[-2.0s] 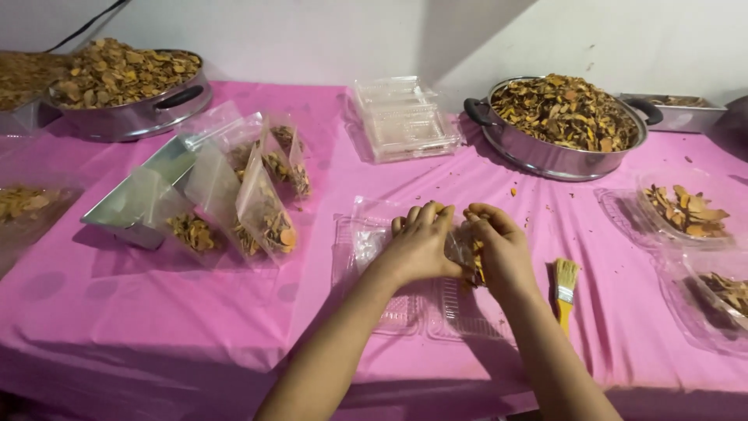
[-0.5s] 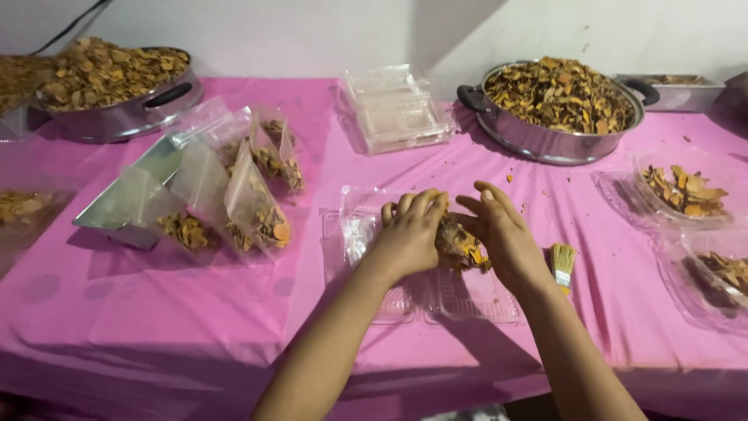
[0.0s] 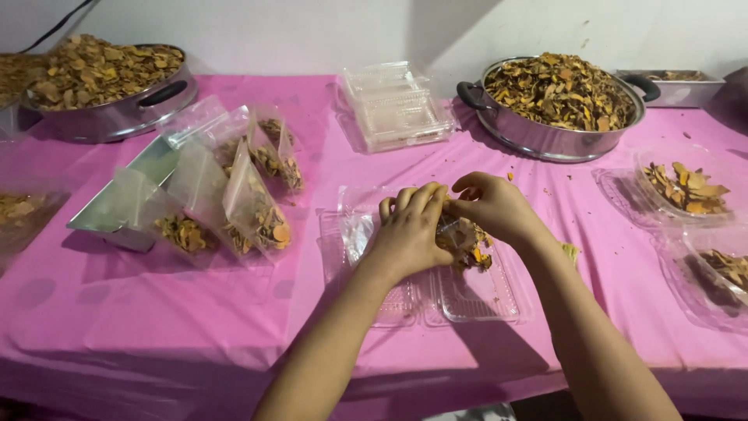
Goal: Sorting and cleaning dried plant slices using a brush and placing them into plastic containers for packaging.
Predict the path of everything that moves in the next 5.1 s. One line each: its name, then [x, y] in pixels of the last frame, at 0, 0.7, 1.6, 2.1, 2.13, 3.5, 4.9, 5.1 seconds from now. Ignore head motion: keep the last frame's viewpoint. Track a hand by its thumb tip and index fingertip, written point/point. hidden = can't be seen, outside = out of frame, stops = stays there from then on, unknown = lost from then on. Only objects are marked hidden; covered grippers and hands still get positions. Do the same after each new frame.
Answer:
clear plastic zip bag: [395, 228] [417, 208] [406, 237] [412, 238] [411, 238] [437, 212] [394, 265] [397, 271]
small bunch of dried plant slices: [464, 240] [466, 243] [471, 238] [473, 236] [472, 235] [474, 251] stops
left hand: [445, 258]/[446, 190] [458, 241]/[428, 160] [447, 267]/[433, 197] [454, 267]/[440, 203] [454, 267]/[440, 203] [424, 232]/[469, 177] [428, 221]/[454, 241] [449, 226]/[442, 247]
right hand: [448, 207]/[453, 191] [479, 177]/[468, 161] [458, 245]/[452, 232] [467, 224]/[453, 196] [468, 222]/[454, 194] [478, 182]/[464, 165] [509, 284]/[517, 293] [492, 289]/[501, 287]

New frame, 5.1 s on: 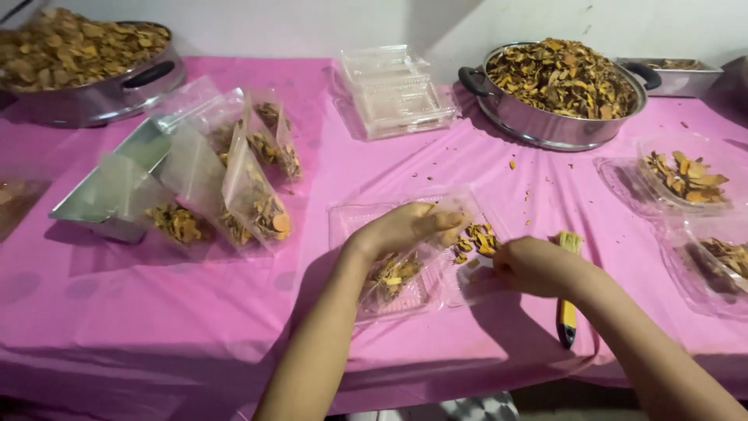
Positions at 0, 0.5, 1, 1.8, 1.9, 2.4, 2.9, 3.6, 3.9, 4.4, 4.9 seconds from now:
clear plastic zip bag: [403, 263] [404, 257] [397, 216] [397, 223] [398, 223] [399, 223] [409, 204] [407, 224] [403, 224] [404, 227] [406, 220]
small bunch of dried plant slices: [476, 240] [471, 231] [450, 224] [472, 214] [473, 214] [469, 217] [481, 228] [480, 232] [469, 231] [472, 218] [475, 202]
left hand: [459, 216]/[448, 238] [459, 204]/[457, 231] [425, 198]/[414, 158] [452, 252]/[429, 181] [455, 249]/[428, 182] [449, 247]/[426, 186] [455, 226]/[415, 169] [457, 243]/[428, 201] [456, 242]/[426, 199] [461, 243]/[430, 198] [460, 244]/[435, 183]
right hand: [496, 280]/[505, 278] [470, 247]/[460, 194] [465, 244]/[440, 221] [464, 218]/[452, 193] [465, 217]/[453, 191] [460, 209]/[449, 191] [490, 175]/[477, 143] [486, 235]/[466, 210] [470, 272]/[459, 239] [482, 250]/[476, 243] [462, 208]/[452, 184]

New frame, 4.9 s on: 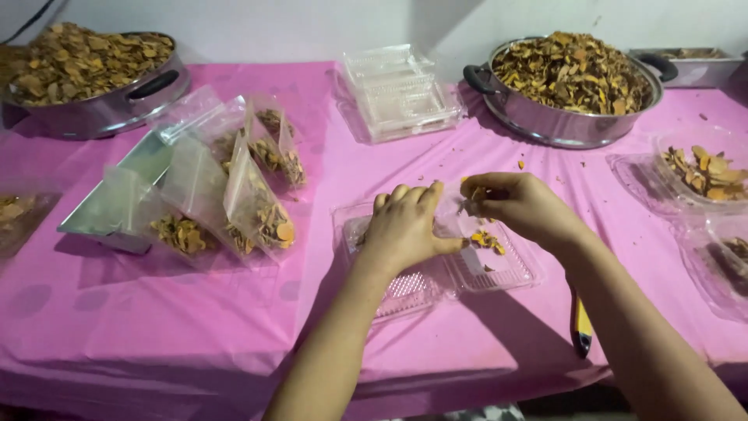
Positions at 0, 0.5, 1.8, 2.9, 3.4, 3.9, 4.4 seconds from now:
clear plastic zip bag: [409, 225] [415, 220] [422, 236] [428, 236] [425, 238] stops
small bunch of dried plant slices: [479, 205] [487, 241] [445, 234] stops
left hand: [465, 248]/[438, 186] [460, 243]/[435, 184] [468, 255]/[445, 206] [477, 258]/[451, 208] stops
right hand: [466, 211]/[456, 186] [473, 209]/[458, 187] [500, 244]/[489, 232] [499, 241]/[484, 230] [505, 222]/[496, 216] [493, 245]/[493, 241] [482, 270]/[488, 265]

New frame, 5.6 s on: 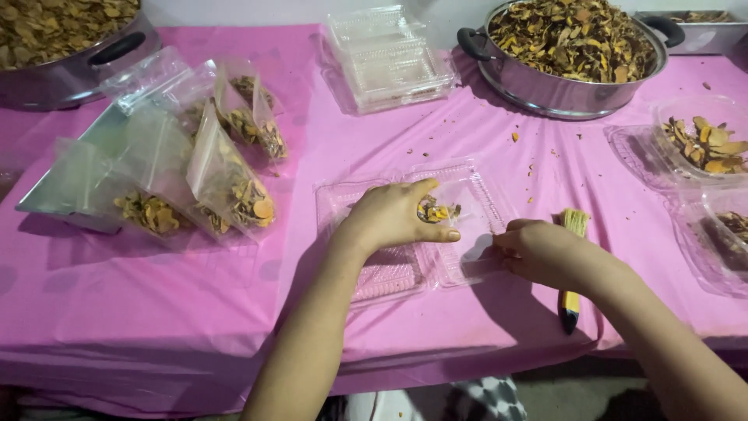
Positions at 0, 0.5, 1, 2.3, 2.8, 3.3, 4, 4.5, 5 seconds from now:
clear plastic zip bag: [409, 216] [409, 213] [412, 214] [450, 298] [426, 397] outside outside outside outside
small bunch of dried plant slices: [436, 212] [437, 208] [436, 208] [426, 320] hidden hidden hidden hidden hidden
left hand: [460, 242]/[435, 186] [458, 238]/[434, 182] [462, 236]/[441, 180] [450, 285]/[546, 272] outside outside/[365, 413] outside outside outside
right hand: [506, 267]/[511, 262] [503, 260]/[506, 256] [484, 205]/[470, 187] [557, 327]/[525, 247] unknown

